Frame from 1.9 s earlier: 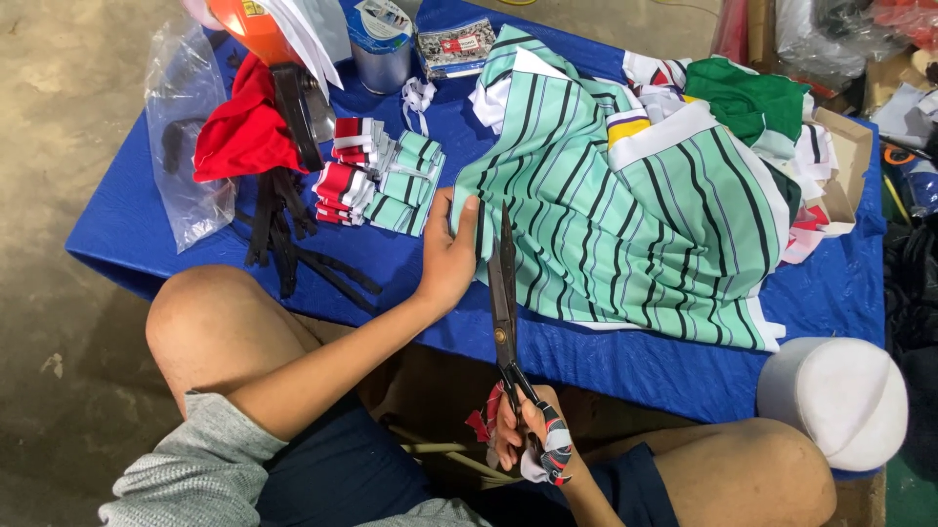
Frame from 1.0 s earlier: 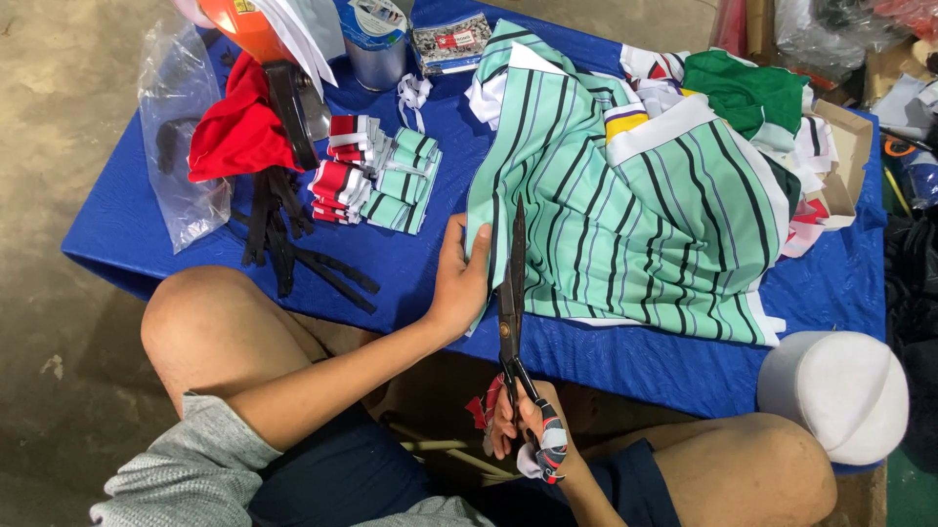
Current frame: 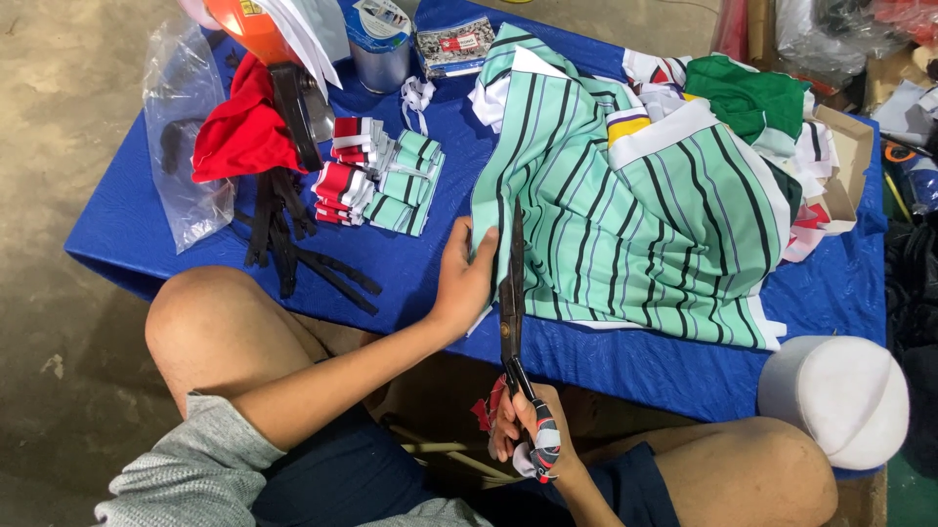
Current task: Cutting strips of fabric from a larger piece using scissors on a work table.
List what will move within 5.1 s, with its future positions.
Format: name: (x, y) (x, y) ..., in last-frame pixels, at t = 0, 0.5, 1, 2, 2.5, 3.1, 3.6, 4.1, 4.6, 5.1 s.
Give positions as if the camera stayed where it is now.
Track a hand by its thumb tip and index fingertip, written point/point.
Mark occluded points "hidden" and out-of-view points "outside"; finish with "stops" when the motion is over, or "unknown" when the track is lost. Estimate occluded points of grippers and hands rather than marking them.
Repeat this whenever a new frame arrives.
left hand: (491, 231)/(496, 223) (474, 193)/(493, 205) (477, 208)/(462, 248) (475, 207)/(462, 246) (474, 206)/(469, 245) (480, 217)/(468, 257) (480, 219)/(478, 257) (479, 219)/(471, 259) (476, 202)/(463, 240) (476, 223)/(495, 214)

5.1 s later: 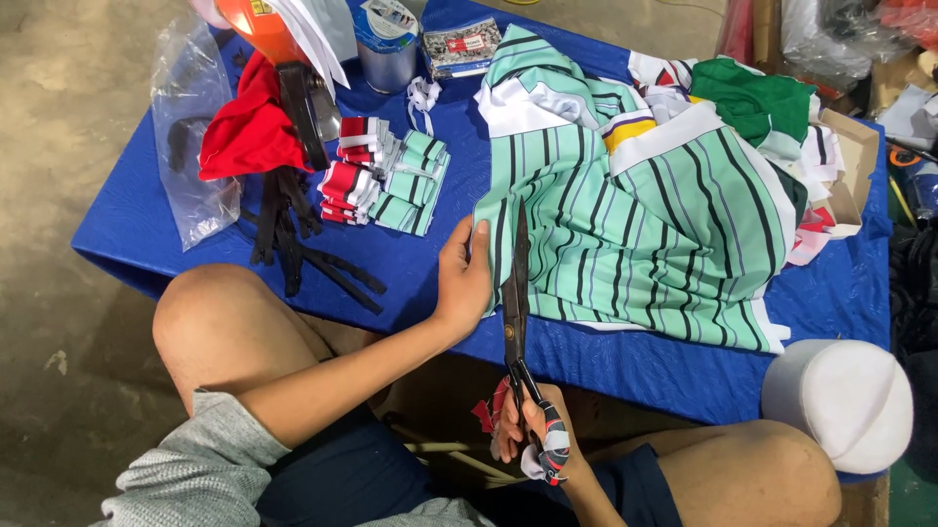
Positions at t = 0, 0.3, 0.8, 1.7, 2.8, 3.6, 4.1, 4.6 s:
left hand: (481, 224)/(500, 214) (471, 223)/(481, 235) (476, 193)/(460, 230) (478, 205)/(464, 244) (474, 205)/(465, 245) (479, 210)/(466, 249) stops

